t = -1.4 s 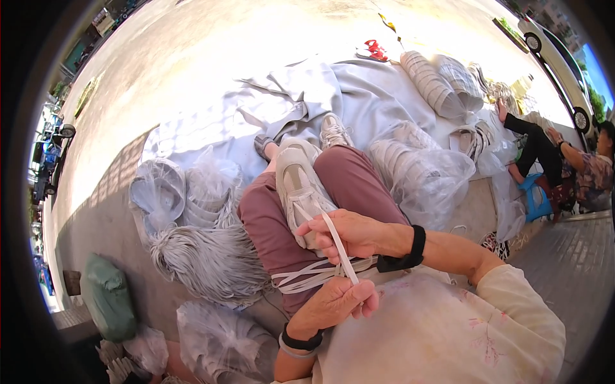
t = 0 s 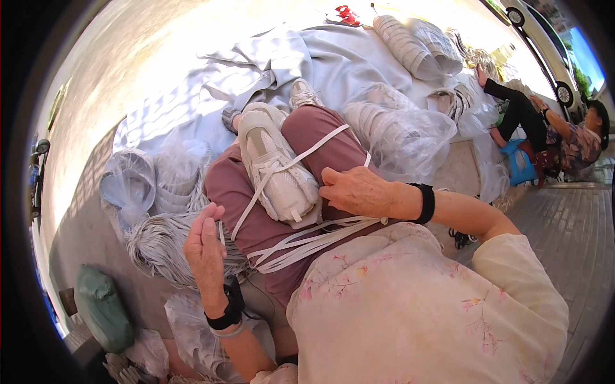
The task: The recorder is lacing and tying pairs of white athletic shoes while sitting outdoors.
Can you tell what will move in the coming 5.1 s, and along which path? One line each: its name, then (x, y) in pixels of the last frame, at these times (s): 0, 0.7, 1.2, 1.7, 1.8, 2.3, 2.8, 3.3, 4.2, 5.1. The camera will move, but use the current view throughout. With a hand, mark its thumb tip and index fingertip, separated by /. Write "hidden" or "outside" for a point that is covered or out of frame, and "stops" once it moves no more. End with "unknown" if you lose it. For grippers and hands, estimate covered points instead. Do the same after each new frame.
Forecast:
white athletic shoe: (276, 169) (276, 169) (276, 169) (276, 169) (276, 169) (273, 166) (272, 169) (266, 139) hidden hidden
flat white shoelace: (286, 166) (283, 170) (276, 161) (280, 166) (281, 166) (276, 168) (271, 170) (324, 134) (323, 129) (327, 125)
left hand: (202, 225)/(205, 212) (230, 182)/(229, 175) (250, 200)/(255, 200) (247, 185)/(247, 180) (246, 184)/(248, 182) (245, 179)/(250, 184) (250, 180)/(249, 186) (245, 186)/(240, 182) (258, 199)/(246, 189) (264, 180)/(252, 170)
right hand: (334, 205)/(335, 200) (319, 174)/(312, 165) (314, 145)/(310, 141) (314, 167)/(317, 163) (307, 163)/(311, 160) (296, 156)/(300, 158) (293, 159)/(297, 159) (276, 169)/(279, 165) (274, 179)/(279, 168) (274, 181)/(273, 173)

